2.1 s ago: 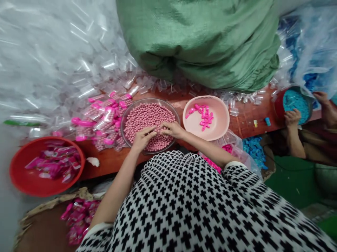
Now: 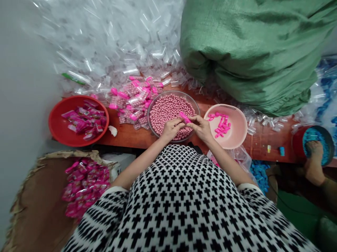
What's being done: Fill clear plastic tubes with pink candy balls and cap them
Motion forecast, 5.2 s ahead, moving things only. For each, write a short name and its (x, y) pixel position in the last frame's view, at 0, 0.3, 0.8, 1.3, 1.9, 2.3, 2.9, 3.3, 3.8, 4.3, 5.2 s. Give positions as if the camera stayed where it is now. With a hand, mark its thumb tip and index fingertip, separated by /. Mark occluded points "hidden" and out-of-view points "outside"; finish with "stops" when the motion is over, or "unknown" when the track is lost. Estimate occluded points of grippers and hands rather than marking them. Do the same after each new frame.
clear plastic tube: (182, 123) (184, 125) (184, 127) (181, 119) (167, 103) (145, 93) (123, 101) hidden hidden hidden hidden
pink plastic cap: (185, 118) (188, 120) (189, 123) (183, 114) (168, 97) (147, 88) (124, 95) hidden hidden hidden hidden
clear plastic tube: hidden hidden hidden hidden hidden hidden (185, 106) (170, 117) (169, 117) (180, 120) (182, 121)
left hand: (185, 124)/(187, 123) (188, 127)/(187, 130) (187, 126)/(188, 125) (185, 117)/(184, 117) (167, 100)/(167, 100) (145, 90)/(145, 91) (124, 99)/(120, 94) (128, 129)/(124, 125) (161, 117)/(159, 110) (179, 121)/(179, 117) (185, 122)/(183, 119)
right hand: (187, 124)/(188, 121) (188, 128)/(190, 126) (189, 128)/(183, 117) (179, 124)/(181, 110) (204, 93)/(200, 91) (203, 99)/(202, 94) (185, 107)/(184, 108) (171, 119)/(170, 118) (171, 118)/(173, 115) (181, 123)/(177, 118) (211, 118)/(213, 119)

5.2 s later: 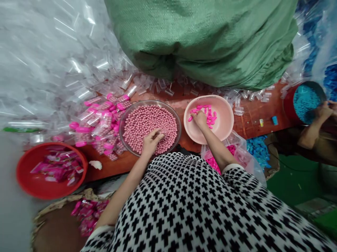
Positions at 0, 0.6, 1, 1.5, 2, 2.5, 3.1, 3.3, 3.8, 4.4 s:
clear plastic tube: (160, 134) (165, 132) (162, 137) (159, 146) (158, 143) (158, 144) (111, 152) (106, 157) hidden hidden
pink plastic cap: hidden (171, 129) (167, 131) (162, 143) (158, 138) (158, 138) (109, 147) (102, 152) (98, 151) hidden
clear plastic tube: hidden hidden hidden hidden hidden hidden hidden (169, 94) (152, 129) (148, 137)
left hand: (163, 135)/(161, 130) (168, 133)/(169, 128) (162, 140)/(163, 132) (161, 144)/(164, 139) (156, 140)/(158, 134) (157, 141)/(159, 137) (109, 150)/(109, 146) (103, 156)/(100, 154) (106, 155)/(94, 154) (146, 139)/(145, 131)
right hand: (193, 114)/(196, 114) (174, 133)/(169, 126) (167, 136)/(164, 128) (164, 145)/(165, 144) (163, 142)/(158, 137) (158, 139)/(157, 139) (166, 95)/(168, 92) (170, 97)/(171, 92) (155, 129)/(155, 131) (148, 144)/(150, 133)

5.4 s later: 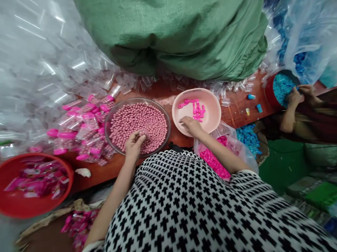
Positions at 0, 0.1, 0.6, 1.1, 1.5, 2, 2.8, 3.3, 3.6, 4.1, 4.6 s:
clear plastic tube: (142, 135) (145, 133) (160, 131) (158, 139) (149, 139) (151, 139) (134, 127) (91, 158) (84, 164) hidden hidden
pink plastic cap: hidden hidden (177, 121) (161, 135) (149, 133) (152, 134) (133, 120) (83, 153) (79, 158) (85, 157) hidden
clear plastic tube: hidden hidden hidden hidden hidden hidden hidden hidden (148, 113) (136, 131) (133, 127)
left hand: (146, 135)/(143, 131) (149, 134)/(147, 130) (161, 132)/(162, 128) (159, 138)/(162, 134) (147, 136)/(150, 130) (149, 136)/(152, 133) (131, 125)/(134, 121) (85, 158)/(91, 156) (83, 161)/(85, 158) (90, 160)/(79, 158) (93, 156)/(82, 152)
right hand: (182, 125)/(178, 123) (193, 123)/(190, 122) (177, 124)/(176, 120) (161, 139)/(160, 136) (162, 135)/(157, 125) (147, 132)/(151, 134) (157, 86)/(165, 87) (168, 84)/(172, 83) (148, 114)/(147, 112) (136, 135)/(137, 131) (132, 134)/(133, 126)

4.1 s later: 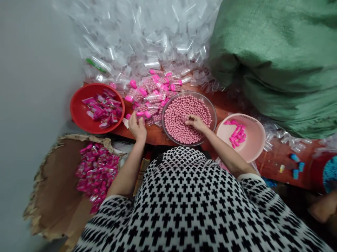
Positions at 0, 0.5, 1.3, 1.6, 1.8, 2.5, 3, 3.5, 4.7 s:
clear plastic tube: (186, 120) (192, 117) (201, 130) (209, 130) (210, 131) (204, 136) (206, 140) (203, 134) (203, 135)
pink plastic cap: hidden hidden hidden (238, 130) (220, 129) (208, 136) (210, 140) (207, 132) (207, 132)
left hand: (142, 118)/(137, 112) (150, 118)/(145, 110) (206, 130)/(203, 127) (210, 131)/(209, 128) (210, 133)/(211, 130) (205, 135)/(207, 134) (206, 141)/(210, 141) (202, 134)/(205, 132) (201, 132)/(203, 130)
right hand: (185, 123)/(185, 120) (189, 122)/(190, 115) (239, 138)/(237, 137) (239, 130)/(237, 126) (220, 130)/(217, 125) (207, 137)/(206, 136) (209, 143)/(208, 141) (208, 135)/(204, 130) (205, 125)/(202, 130)

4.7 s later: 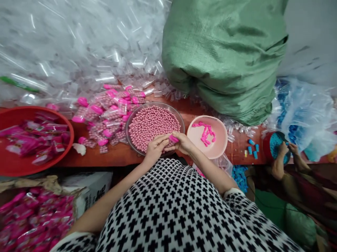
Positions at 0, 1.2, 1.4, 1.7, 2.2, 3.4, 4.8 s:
clear plastic tube: (171, 143) (166, 131) (166, 131) (151, 125) (81, 126) hidden hidden
pink plastic cap: (174, 139) (168, 126) (169, 126) (153, 119) (79, 120) hidden hidden
clear plastic tube: hidden hidden hidden hidden hidden (158, 132) (181, 135)
left hand: (168, 141)/(170, 138) (164, 126)/(167, 125) (165, 127)/(167, 126) (149, 123)/(149, 120) (89, 126)/(74, 120) (155, 135)/(157, 130) (185, 137)/(182, 134)
right hand: (170, 133)/(169, 138) (166, 120)/(164, 123) (165, 120)/(162, 124) (184, 110)/(183, 109) (196, 105)/(196, 107) (160, 135)/(157, 133) unknown

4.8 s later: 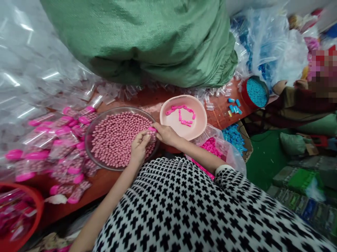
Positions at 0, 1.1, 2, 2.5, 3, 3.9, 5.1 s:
clear plastic tube: (148, 134) (146, 147) (144, 144) (121, 141) (28, 168) hidden hidden
pink plastic cap: hidden (148, 143) (145, 138) (120, 133) (24, 160) hidden hidden
clear plastic tube: hidden hidden hidden hidden (113, 90) (125, 138) (129, 137)
left hand: (151, 135)/(151, 132) (146, 145)/(149, 140) (142, 142)/(145, 137) (114, 140)/(119, 134) (21, 167)/(5, 166) (83, 167)/(81, 159) (121, 144)/(118, 137)

